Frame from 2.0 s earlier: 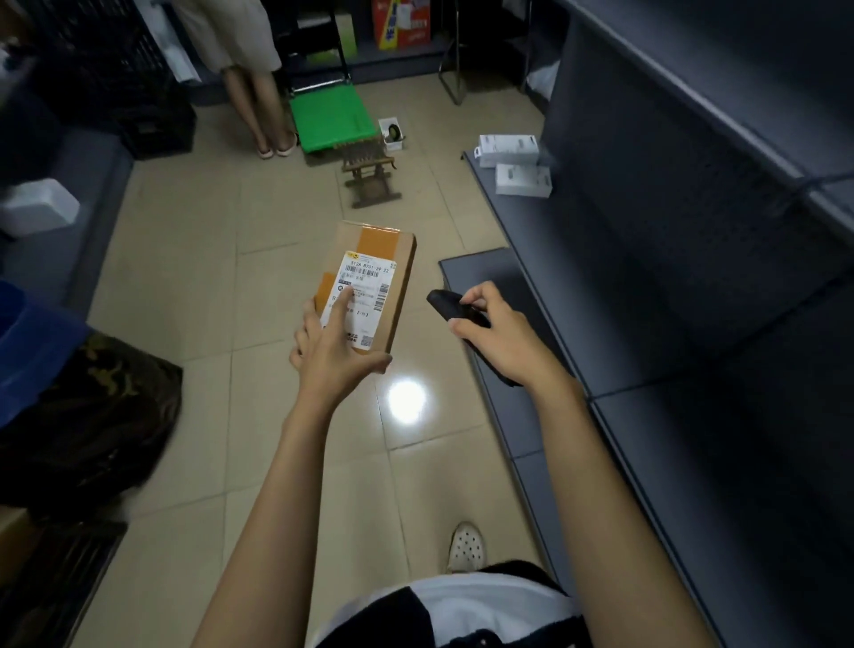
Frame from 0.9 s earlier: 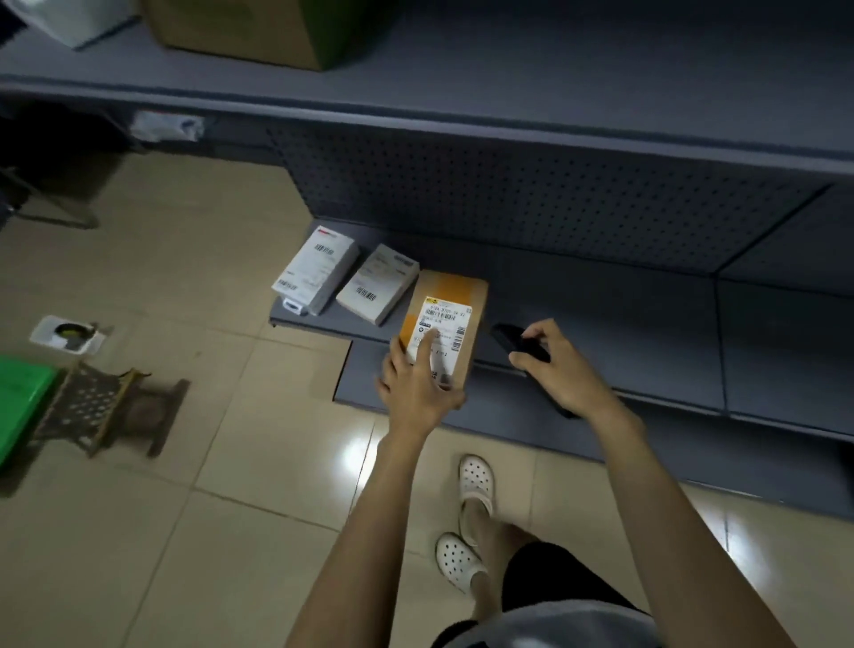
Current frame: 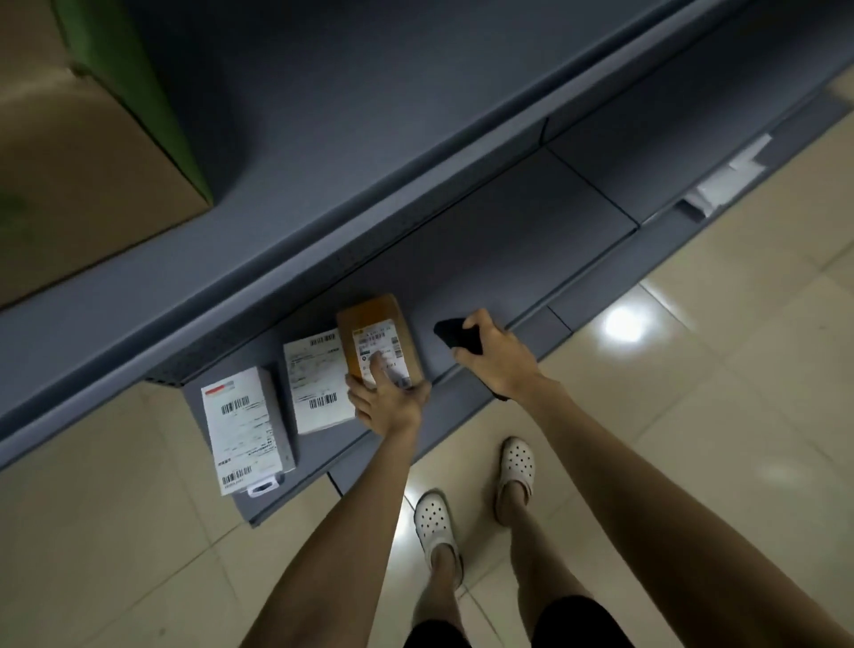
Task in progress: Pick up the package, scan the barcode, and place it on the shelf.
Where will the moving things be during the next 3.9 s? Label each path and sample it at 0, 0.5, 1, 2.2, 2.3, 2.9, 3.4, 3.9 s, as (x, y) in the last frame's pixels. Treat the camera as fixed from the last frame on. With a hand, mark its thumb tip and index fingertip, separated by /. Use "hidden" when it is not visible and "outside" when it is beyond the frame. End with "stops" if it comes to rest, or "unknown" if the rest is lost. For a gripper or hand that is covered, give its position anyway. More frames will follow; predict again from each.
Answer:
black handheld barcode scanner: (462, 338) (428, 351) (580, 328) outside outside outside outside outside
flat brown box with orange tape: (379, 346) (342, 334) (355, 356) hidden hidden hidden hidden hidden
left hand: (431, 382)/(376, 355) (385, 335)/(365, 345) (503, 364)/(491, 316) outside outside outside outside outside
right hand: (456, 348)/(467, 327) (423, 361)/(437, 339) (565, 336)/(589, 318) outside outside outside outside outside

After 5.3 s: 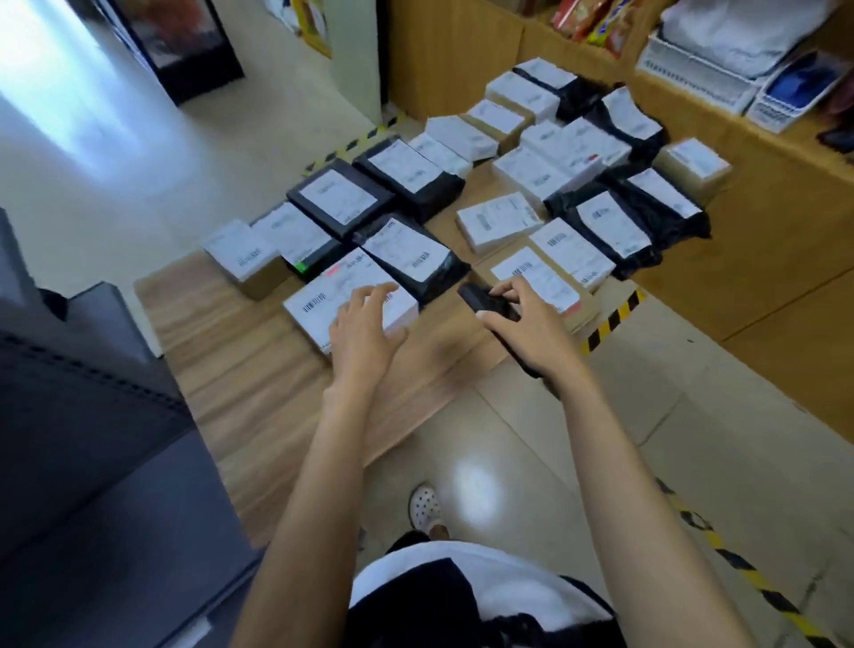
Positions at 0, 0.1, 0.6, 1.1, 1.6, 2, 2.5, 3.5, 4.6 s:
black handheld barcode scanner: (490, 309) (447, 268) (364, 234) (346, 254) (373, 259) (427, 281) (495, 208) (521, 235) outside
small cardboard box with white label: (318, 311) (318, 311) (319, 310) (297, 323) (268, 288) (299, 305) (347, 249) (420, 346) outside
left hand: (405, 326)/(393, 287) (379, 299)/(362, 263) (363, 300)/(300, 291) (345, 323)/(258, 320) (302, 317)/(227, 281) (333, 351)/(267, 302) (381, 298)/(323, 235) (475, 359)/(418, 352) outside
right hand: (479, 311)/(491, 293) (439, 274)/(449, 257) (362, 240)/(365, 229) (347, 260)/(342, 250) (372, 269)/(362, 252) (432, 289)/(416, 271) (502, 213)/(490, 200) (532, 241)/(512, 230) outside

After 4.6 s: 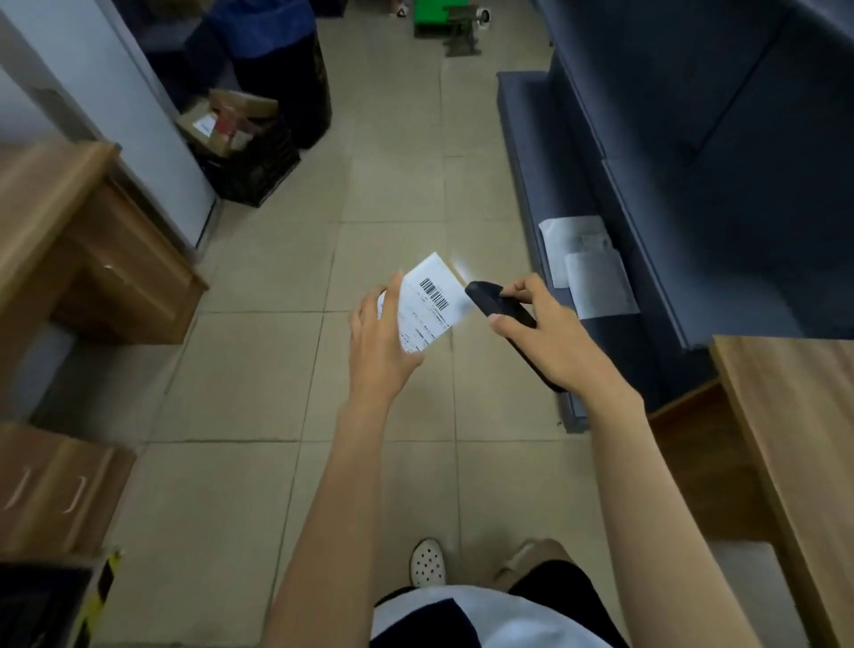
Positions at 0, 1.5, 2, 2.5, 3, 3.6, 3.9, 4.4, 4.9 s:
black handheld barcode scanner: (500, 307) outside outside outside outside outside outside outside outside
small cardboard box with white label: (427, 302) (462, 14) outside outside outside outside outside outside hidden
left hand: (418, 354)/(397, 272) (453, 36)/outside outside outside outside outside outside outside outside
right hand: (495, 315)/(502, 297) outside outside outside outside outside outside outside outside

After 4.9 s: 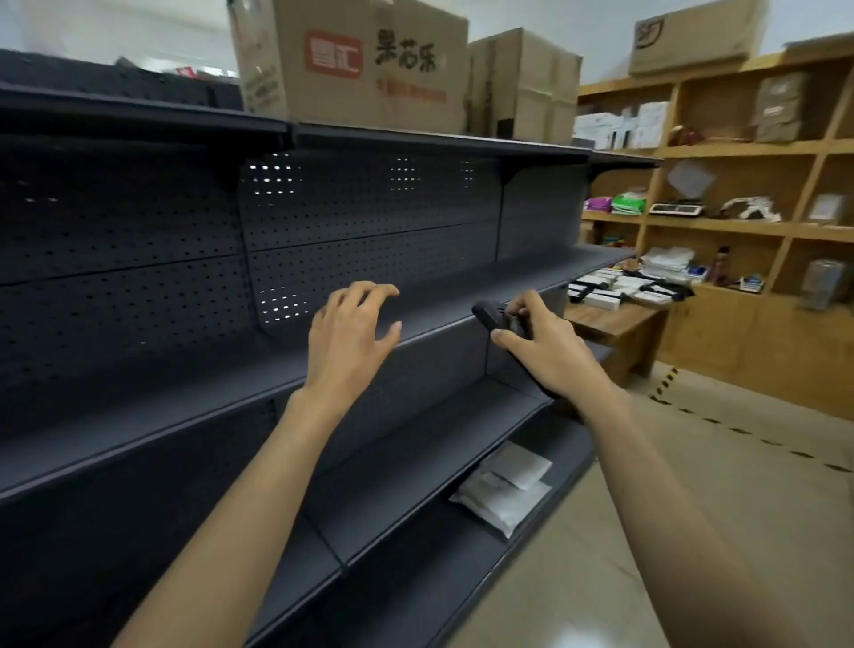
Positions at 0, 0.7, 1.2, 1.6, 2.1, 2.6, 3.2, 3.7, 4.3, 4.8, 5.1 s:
black handheld barcode scanner: (500, 325) (840, 341) (833, 300) (829, 306) (772, 282) (733, 257) (688, 263) (645, 269) (622, 268) (621, 268) (633, 263)
white box with red-marked label: (602, 299) (602, 299) (602, 299) (602, 299) (602, 299) (602, 299) (602, 299) (602, 299) (608, 302) (604, 297) (605, 274)
left hand: (396, 322)/(391, 291) (726, 313)/(729, 289) (763, 299)/(769, 283) (768, 304)/(774, 292) (727, 286)/(728, 276) (701, 270)/(698, 263) (661, 282)/(657, 277) (622, 297)/(615, 290) (597, 302)/(603, 292) (603, 298)/(594, 288) (608, 277)/(600, 266)
right hand: (492, 332)/(509, 317) (823, 342)/(847, 333) (820, 301)/(841, 296) (820, 306)/(836, 304) (766, 283)/(774, 280) (730, 258)/(734, 256) (687, 264)/(689, 263) (645, 270)/(644, 269) (623, 269)/(621, 269) (623, 269)/(619, 269) (636, 263)/(630, 263)

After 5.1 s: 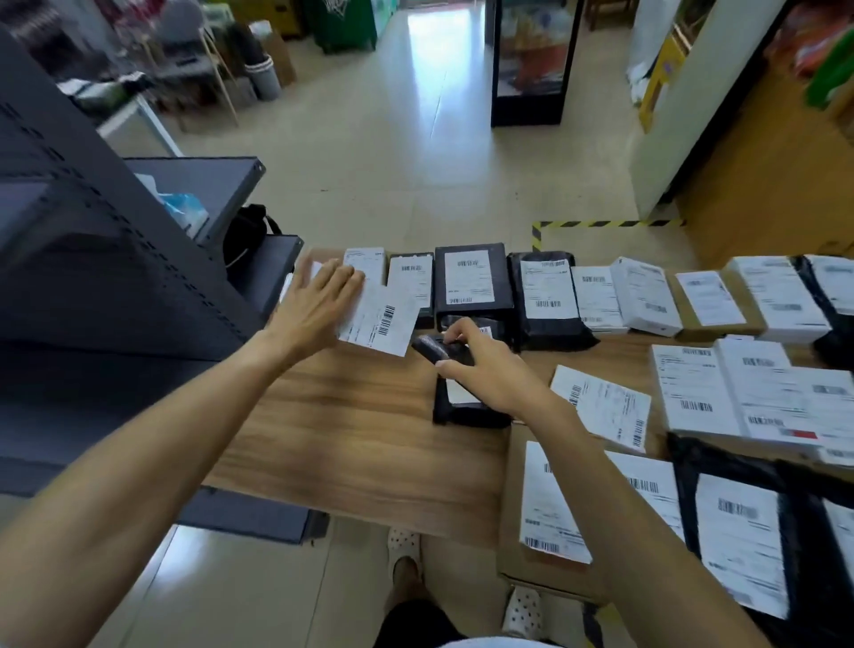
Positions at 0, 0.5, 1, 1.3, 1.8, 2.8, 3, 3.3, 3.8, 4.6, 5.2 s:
black handheld barcode scanner: (442, 351) (463, 391) (461, 403) (351, 445) outside outside outside outside outside outside outside
white box with red-marked label: (360, 311) (372, 339) (352, 374) (203, 476) outside outside outside outside outside outside outside
left hand: (325, 328)/(348, 277) (343, 371)/(355, 306) (349, 417)/(328, 344) (208, 543)/(154, 478) outside outside outside outside outside outside outside
right hand: (439, 361)/(446, 342) (464, 403)/(465, 384) (454, 412)/(461, 391) (340, 452)/(350, 430) outside outside outside outside outside outside outside

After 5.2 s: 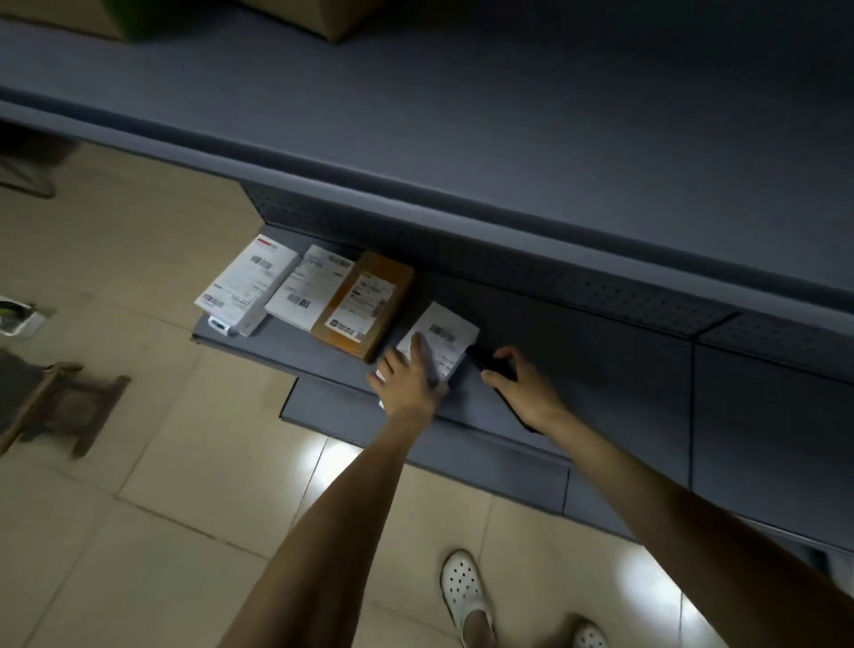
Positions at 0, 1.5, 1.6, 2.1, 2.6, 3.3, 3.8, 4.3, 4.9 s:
left hand: (446, 380)/(414, 332) outside unknown

